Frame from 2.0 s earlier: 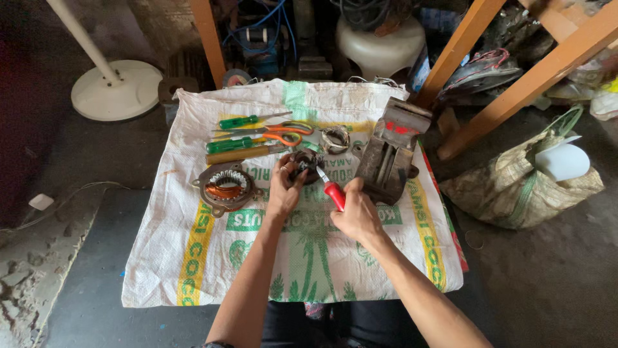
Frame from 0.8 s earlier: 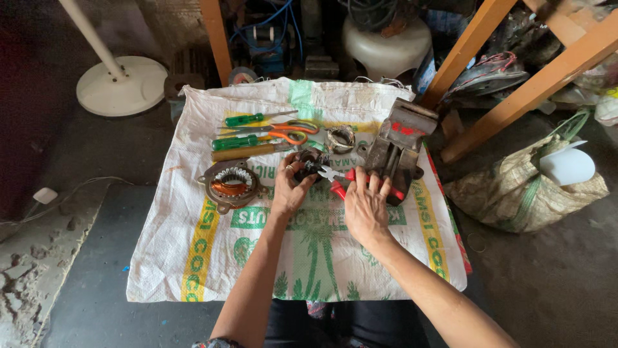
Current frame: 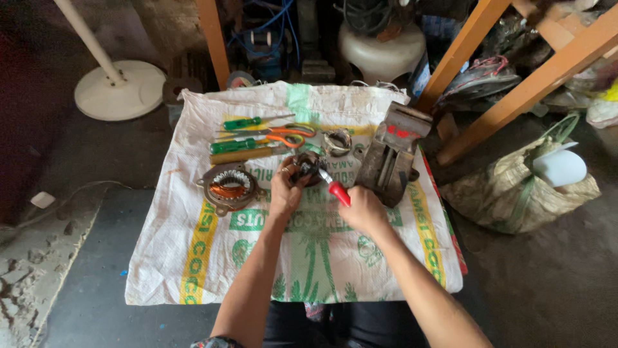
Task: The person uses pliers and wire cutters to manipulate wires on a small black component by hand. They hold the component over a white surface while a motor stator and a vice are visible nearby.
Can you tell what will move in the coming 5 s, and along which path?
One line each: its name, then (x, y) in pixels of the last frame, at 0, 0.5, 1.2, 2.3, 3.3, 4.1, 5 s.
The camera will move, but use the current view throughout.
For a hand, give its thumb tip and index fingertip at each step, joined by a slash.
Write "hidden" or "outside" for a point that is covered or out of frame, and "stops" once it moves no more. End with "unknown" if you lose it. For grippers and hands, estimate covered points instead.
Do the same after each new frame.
red-handled pliers: (339, 192) (341, 195) (336, 181) (325, 191) (330, 205) stops
left hand: (307, 177)/(300, 166) (310, 173)/(300, 166) (306, 174)/(293, 154) (305, 169)/(299, 165) (305, 173)/(300, 168) (307, 173)/(296, 161) (305, 175)/(300, 176)
right hand: (343, 205)/(347, 209) (351, 216)/(354, 206) (344, 195)/(351, 178) (326, 207)/(335, 205) (335, 207)/(321, 208) (325, 202)/(313, 208) (317, 196)/(316, 204)

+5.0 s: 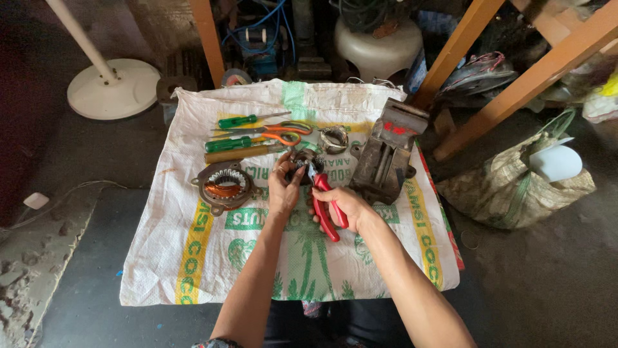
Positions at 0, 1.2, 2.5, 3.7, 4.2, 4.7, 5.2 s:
red-handled pliers: (325, 196) (324, 193) (336, 183) (331, 185) (336, 189) (338, 185) (327, 182)
left hand: (303, 170)/(298, 170) (303, 166)/(297, 167) (310, 174)/(303, 162) (308, 171)/(301, 162) (307, 169)/(301, 164) (313, 163)/(300, 156) (302, 161)/(295, 159)
right hand: (314, 191)/(314, 198) (308, 184)/(316, 201) (340, 202)/(346, 200) (340, 201)/(342, 202) (334, 202)/(329, 200) (340, 204)/(345, 204) (324, 192)/(337, 184)

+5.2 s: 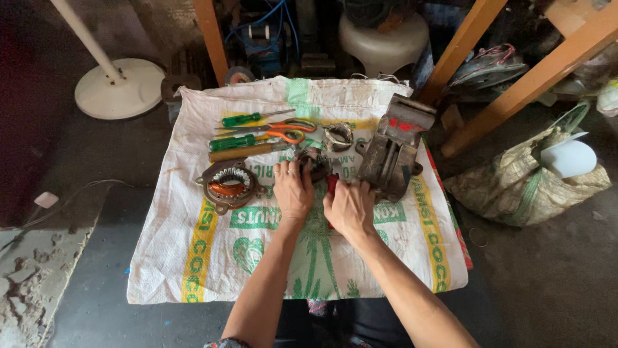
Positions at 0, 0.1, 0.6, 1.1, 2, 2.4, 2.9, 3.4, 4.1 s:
red-handled pliers: (332, 188) (337, 198) (337, 198) (337, 198) (337, 198) (337, 198) (337, 198) (337, 198) (351, 199)
left hand: (307, 165)/(300, 163) (307, 165)/(300, 161) (311, 168)/(305, 167) (314, 167)/(304, 168) (309, 162)/(302, 164) (313, 167)/(295, 155) (308, 169)/(306, 167) (320, 180)/(295, 150) (314, 179)/(303, 158)
right hand: (329, 196)/(342, 187) (322, 179)/(336, 157) (316, 179)/(323, 160) (323, 167)/(322, 158) (323, 163)/(323, 150) (317, 170)/(317, 159) (323, 163)/(327, 158) (328, 172)/(343, 153) (351, 219)/(333, 204)

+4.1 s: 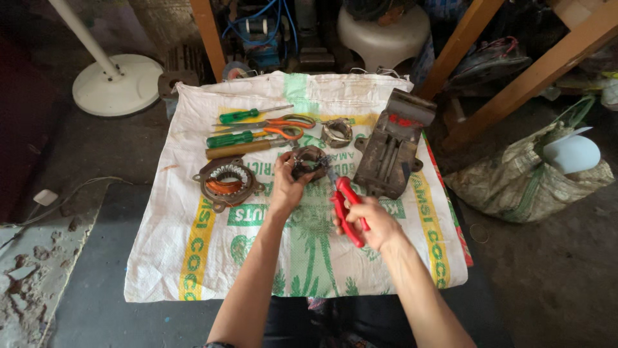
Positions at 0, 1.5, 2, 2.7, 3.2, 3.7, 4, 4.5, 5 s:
red-handled pliers: (346, 201) (330, 191) (329, 195) (327, 190) (349, 185) (338, 196) stops
left hand: (312, 176)/(301, 154) (308, 171)/(296, 152) (307, 166)/(294, 151) (303, 162)/(293, 152) (313, 177)/(302, 156) stops
right hand: (349, 218)/(331, 202) (329, 208)/(330, 204) (320, 191)/(327, 204) (327, 193)/(324, 201) (347, 203)/(341, 190) (341, 217)/(335, 207) (343, 214)/(341, 203) (342, 213)/(338, 207) (342, 209)/(334, 209)

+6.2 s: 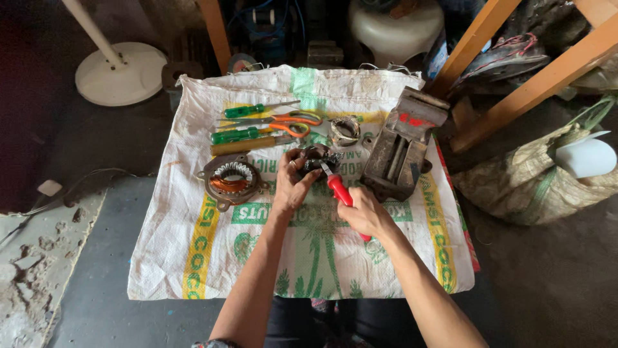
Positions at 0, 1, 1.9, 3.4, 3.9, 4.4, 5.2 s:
right hand: (343, 207)/(349, 211) (343, 209)/(337, 206) (337, 212)/(336, 210) (340, 215)/(333, 205) (332, 205)/(335, 201) (344, 209)/(345, 204) (340, 206)/(338, 199)

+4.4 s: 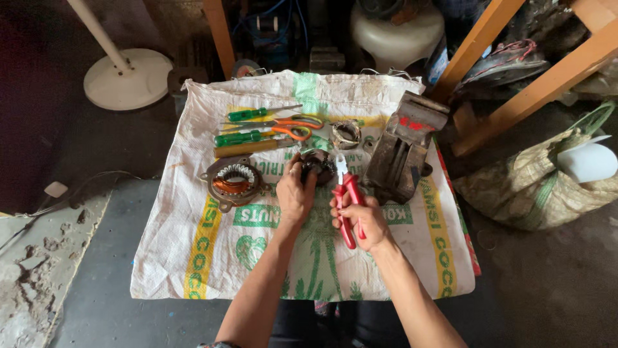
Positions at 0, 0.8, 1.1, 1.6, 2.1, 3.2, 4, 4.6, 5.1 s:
red-handled pliers: (348, 196) (347, 193) (345, 192) (344, 208) (341, 205) (335, 198) (334, 197) (354, 188) (348, 191)
left hand: (313, 172)/(304, 162) (314, 170)/(305, 152) (311, 170)/(298, 150) (308, 180)/(307, 160) (310, 180)/(300, 154) (311, 174)/(309, 166) (313, 167)/(302, 156) (314, 171)/(308, 157) (308, 164)/(301, 152)
right hand: (344, 211)/(346, 206) (340, 208)/(338, 201) (340, 206)/(336, 198) (348, 222)/(334, 215) (345, 216)/(332, 211) (332, 212)/(329, 209) (332, 212)/(335, 206) (357, 196)/(354, 187) (343, 205)/(338, 199)

